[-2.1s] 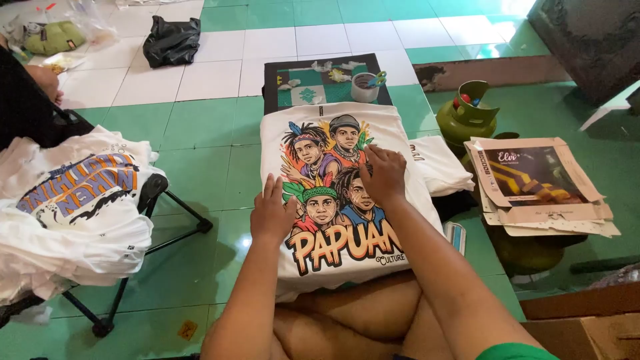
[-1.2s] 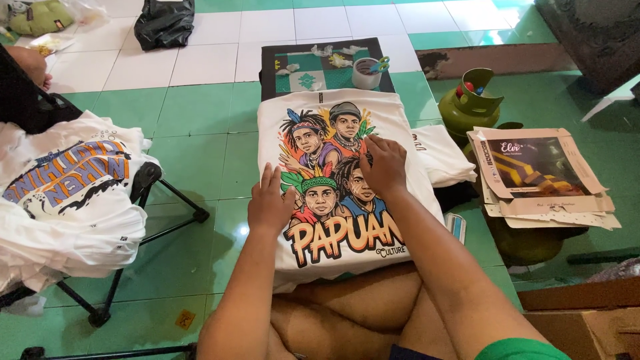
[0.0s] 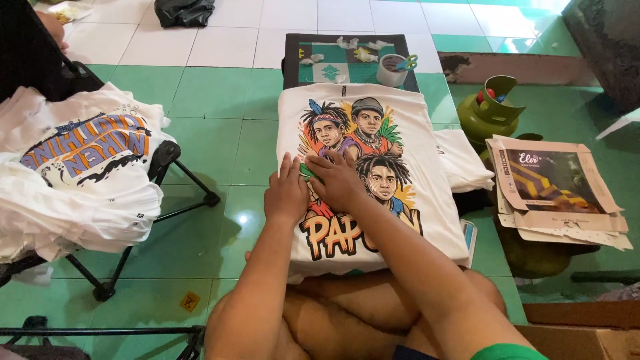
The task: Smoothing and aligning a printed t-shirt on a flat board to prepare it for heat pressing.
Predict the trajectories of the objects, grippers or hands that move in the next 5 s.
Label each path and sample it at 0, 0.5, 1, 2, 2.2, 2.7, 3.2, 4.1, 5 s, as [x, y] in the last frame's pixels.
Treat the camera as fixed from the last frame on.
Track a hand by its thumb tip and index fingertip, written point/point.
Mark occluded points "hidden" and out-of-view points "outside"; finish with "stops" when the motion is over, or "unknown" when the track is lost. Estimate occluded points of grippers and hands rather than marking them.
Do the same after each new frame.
right hand: [310, 178]/[306, 162] [309, 177]/[311, 164] [312, 175]/[313, 163] [314, 174]/[314, 162] [318, 171]/[315, 153] [338, 156]/[341, 137] [335, 160]/[334, 141] [319, 175]/[318, 165] [318, 179]/[321, 153]

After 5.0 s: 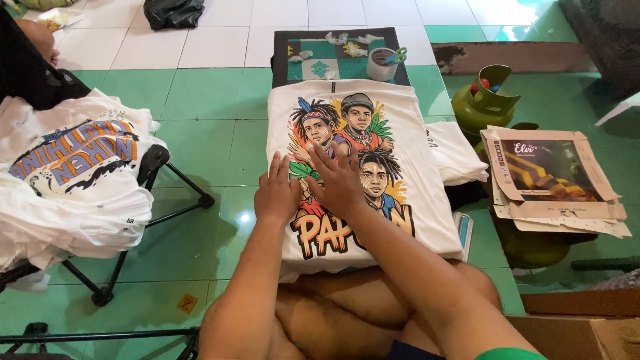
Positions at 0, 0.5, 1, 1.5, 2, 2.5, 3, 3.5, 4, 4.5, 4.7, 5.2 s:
right hand: [308, 177]/[310, 150] [307, 185]/[311, 161] [308, 186]/[316, 165] [346, 159]/[350, 140] [333, 196]/[337, 160] [336, 193]/[338, 160] [335, 191]/[335, 163] [334, 190]/[333, 170] [338, 188]/[336, 168] [357, 172]/[351, 152] [364, 174]/[367, 144] [351, 185]/[352, 162]

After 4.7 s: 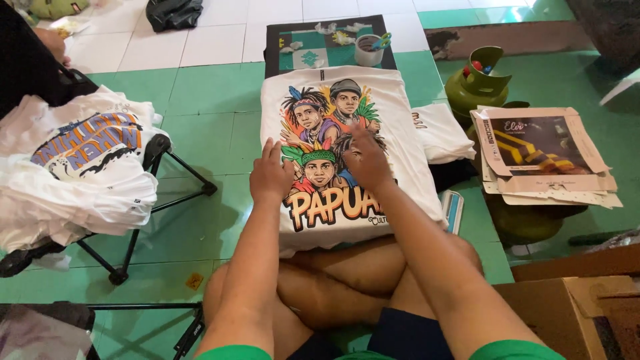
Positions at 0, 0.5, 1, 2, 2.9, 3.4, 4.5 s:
right hand: [347, 150]/[350, 122] [336, 162]/[337, 140] [334, 163]/[336, 143] [337, 158]/[342, 134] [392, 129]/[387, 118] [350, 151]/[350, 132] [342, 158]/[340, 144]

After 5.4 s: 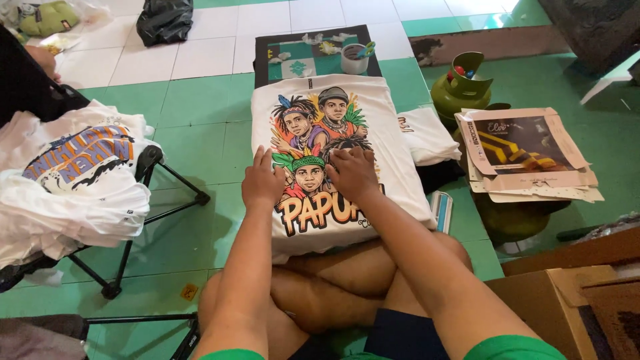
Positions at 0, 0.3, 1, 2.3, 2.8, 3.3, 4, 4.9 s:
right hand: [323, 165]/[331, 156] [329, 163]/[334, 146] [329, 162]/[335, 154] [333, 158]/[344, 140] [334, 158]/[344, 141] [334, 159]/[343, 142] [336, 157]/[344, 138] [327, 168]/[336, 153]

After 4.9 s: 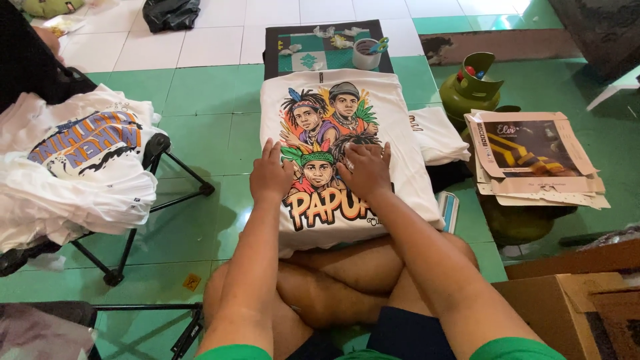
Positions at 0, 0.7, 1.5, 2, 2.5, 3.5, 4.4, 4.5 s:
right hand: [336, 163]/[345, 148] [342, 159]/[351, 146] [345, 158]/[356, 141] [349, 153]/[363, 139] [346, 154]/[357, 141] [349, 164]/[356, 144] [356, 161]/[360, 146] [357, 161]/[361, 140]

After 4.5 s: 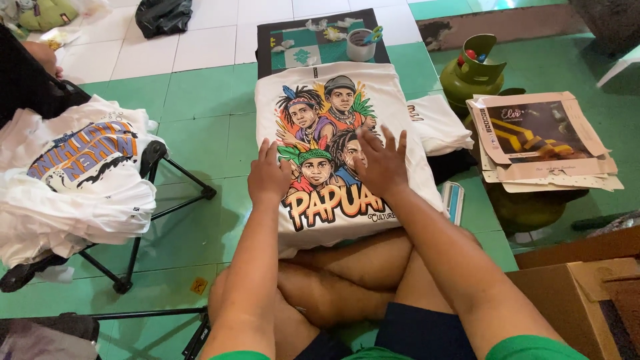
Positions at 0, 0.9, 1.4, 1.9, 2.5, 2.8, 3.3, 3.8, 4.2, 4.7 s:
right hand: [355, 157]/[358, 135] [363, 156]/[371, 134] [364, 156]/[370, 135] [362, 154]/[370, 126] [356, 154]/[361, 136] [353, 154]/[360, 146] [346, 162]/[353, 146] [343, 165]/[348, 147] [345, 163]/[353, 137] [351, 162]/[356, 140]

